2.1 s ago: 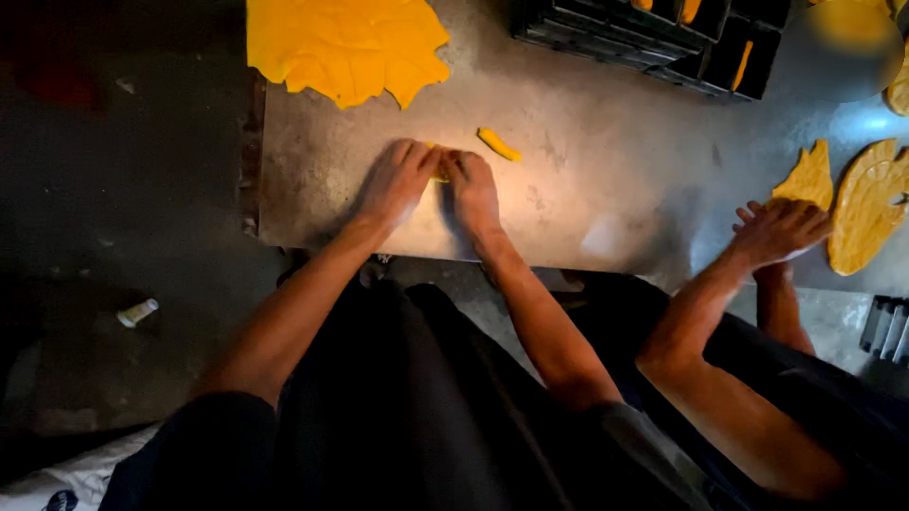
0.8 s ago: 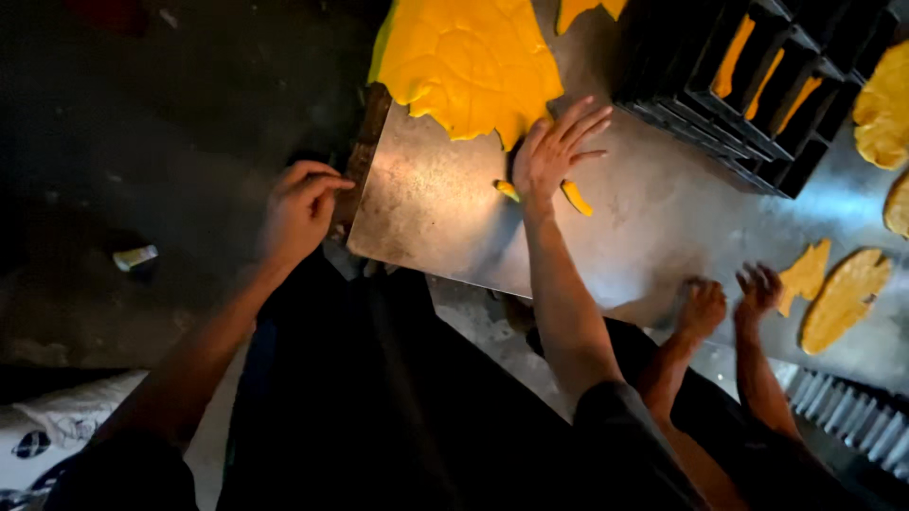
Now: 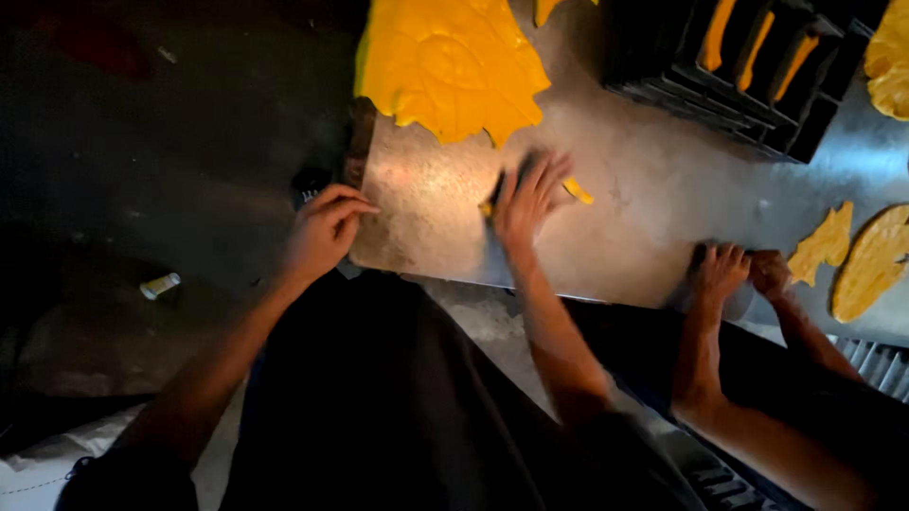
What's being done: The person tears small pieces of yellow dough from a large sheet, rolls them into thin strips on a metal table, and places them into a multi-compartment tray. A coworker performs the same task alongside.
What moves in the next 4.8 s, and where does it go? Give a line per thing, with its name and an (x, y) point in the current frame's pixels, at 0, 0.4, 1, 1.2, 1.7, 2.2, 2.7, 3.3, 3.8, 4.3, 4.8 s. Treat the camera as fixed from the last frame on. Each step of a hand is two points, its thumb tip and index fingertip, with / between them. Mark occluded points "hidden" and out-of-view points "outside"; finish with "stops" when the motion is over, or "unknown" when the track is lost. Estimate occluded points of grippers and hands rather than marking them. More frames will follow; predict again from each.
yellow dough strip: (489, 209) (461, 236) (492, 256) (496, 268) (490, 260) (490, 260) (490, 260) (490, 260) (490, 260) (483, 261) (478, 254)
yellow dough strip: (577, 190) (577, 190) (577, 190) (577, 190) (574, 229) (541, 204) (542, 216) (542, 231) (500, 244) stops
left hand: (357, 215)/(371, 209) (408, 244)/(423, 233) (471, 264)/(481, 252) (464, 272)/(473, 264) (568, 231)/(578, 216) (478, 241)/(491, 222) (406, 220)/(416, 210) (516, 227)/(518, 221) (464, 240)/(475, 224) (463, 261)/(474, 250) (459, 254)/(464, 246)
right hand: (512, 172)/(555, 152) (478, 240)/(507, 207) (512, 273)/(526, 264) (531, 286)/(542, 279) (588, 240)/(598, 228) (564, 181)/(602, 160) (535, 180)/(576, 161) (556, 243)/(565, 233) (538, 262)/(542, 252) (519, 282)/(522, 269) (513, 280)/(518, 272)

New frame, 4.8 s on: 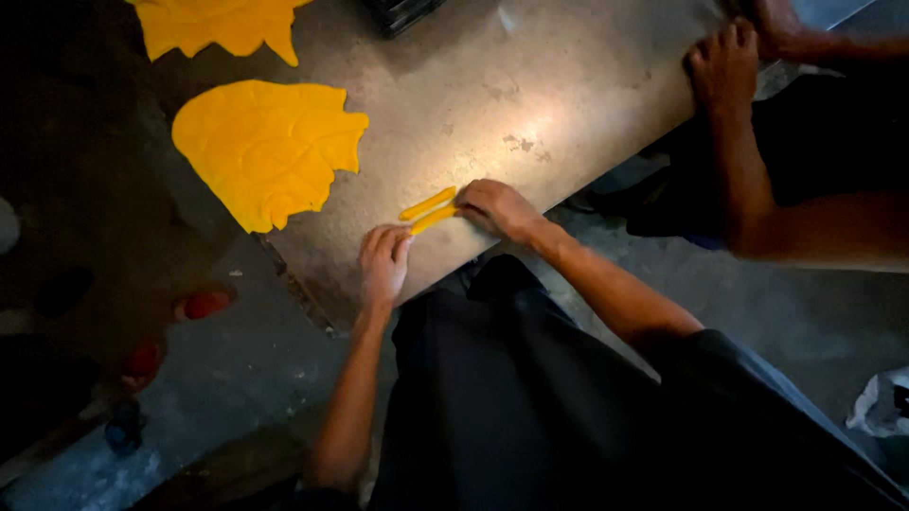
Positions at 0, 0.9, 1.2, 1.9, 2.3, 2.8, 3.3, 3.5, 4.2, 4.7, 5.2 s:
yellow dough strip: (433, 219) (426, 223) (424, 229) (417, 226) (422, 230) (399, 222) (354, 100) (332, 40) outside stops
yellow dough strip: (428, 203) (423, 216) (421, 222) (415, 221) (419, 225) (390, 222) hidden hidden hidden hidden hidden
large yellow dough sheet: (267, 149) (267, 149) (267, 149) (267, 149) (267, 149) (267, 149) (267, 149) (267, 149) (267, 149) (267, 149) (255, 120)
left hand: (411, 236)/(406, 227) (412, 246)/(401, 217) (405, 244)/(403, 221) (396, 238)/(394, 220) (408, 239)/(409, 219) (395, 236)/(388, 208) (268, 292)/(265, 280) (277, 307)/(273, 298) (250, 289)/(251, 276) (257, 303)/(260, 293) (268, 286)/(277, 279)
right hand: (460, 216)/(458, 206) (446, 228)/(439, 204) (446, 233)/(430, 211) (443, 233)/(433, 212) (443, 241)/(418, 217) (423, 217)/(406, 201) unknown

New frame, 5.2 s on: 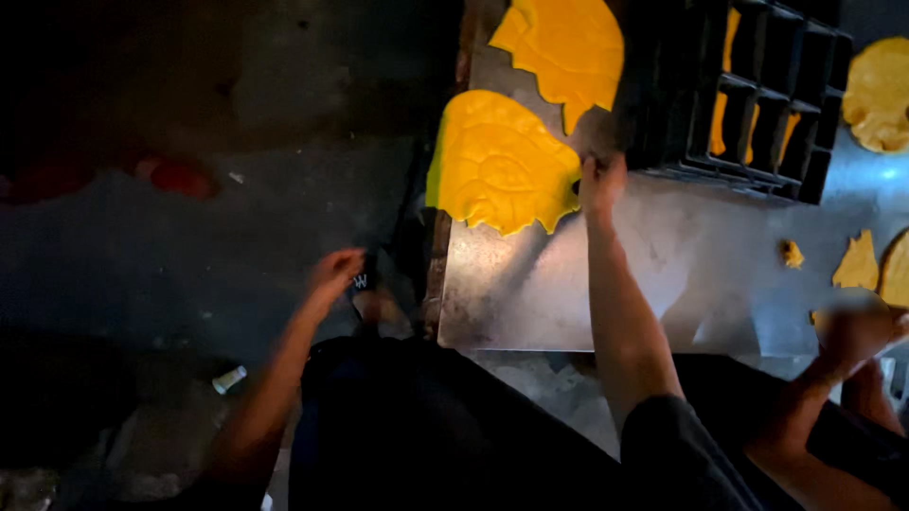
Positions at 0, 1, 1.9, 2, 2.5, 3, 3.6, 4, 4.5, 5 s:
large yellow dough sheet: (501, 165) (487, 162) (490, 170) (489, 172) (489, 160) (495, 175) (563, 272) stops
small flat yellow dough piece: hidden hidden hidden hidden hidden (395, 235) (441, 277) (561, 309) (554, 338) (569, 313)
left hand: (356, 257)/(359, 254) (420, 178)/(421, 172) (442, 175)/(437, 180) (440, 176)/(434, 183) (413, 207)/(415, 208) (407, 238)/(405, 240) (420, 287)/(431, 264) (547, 320)/(547, 292) (553, 343)/(551, 328) (562, 315)/(561, 317)
right hand: (587, 157)/(597, 155) (558, 201)/(569, 191) (429, 180)/(425, 162) (429, 176)/(424, 159) (417, 152)/(412, 125) (458, 218)/(439, 203) (485, 277)/(464, 276) (583, 316)/(583, 303) (580, 335)/(565, 339) (595, 299)/(568, 324)

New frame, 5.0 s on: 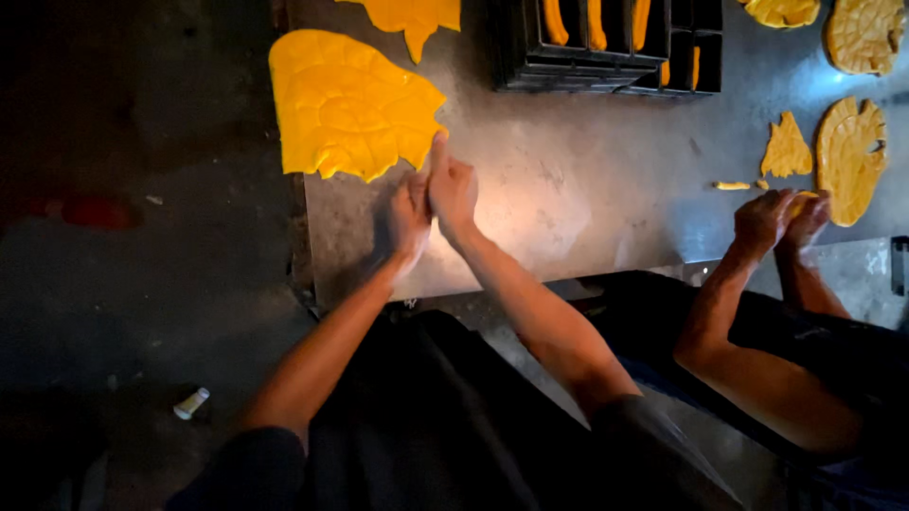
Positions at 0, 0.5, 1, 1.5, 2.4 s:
small flat yellow dough piece: (428, 173) (422, 232) (473, 224) (458, 214) (452, 222)
left hand: (421, 177)/(430, 186) (403, 186)/(414, 208) (418, 227)/(420, 222) (447, 201)/(451, 193) (397, 257)/(403, 246)
right hand: (439, 145)/(432, 187) (439, 229)/(432, 220) (454, 258)/(471, 225) (469, 215)/(468, 200) (451, 176)/(476, 146)

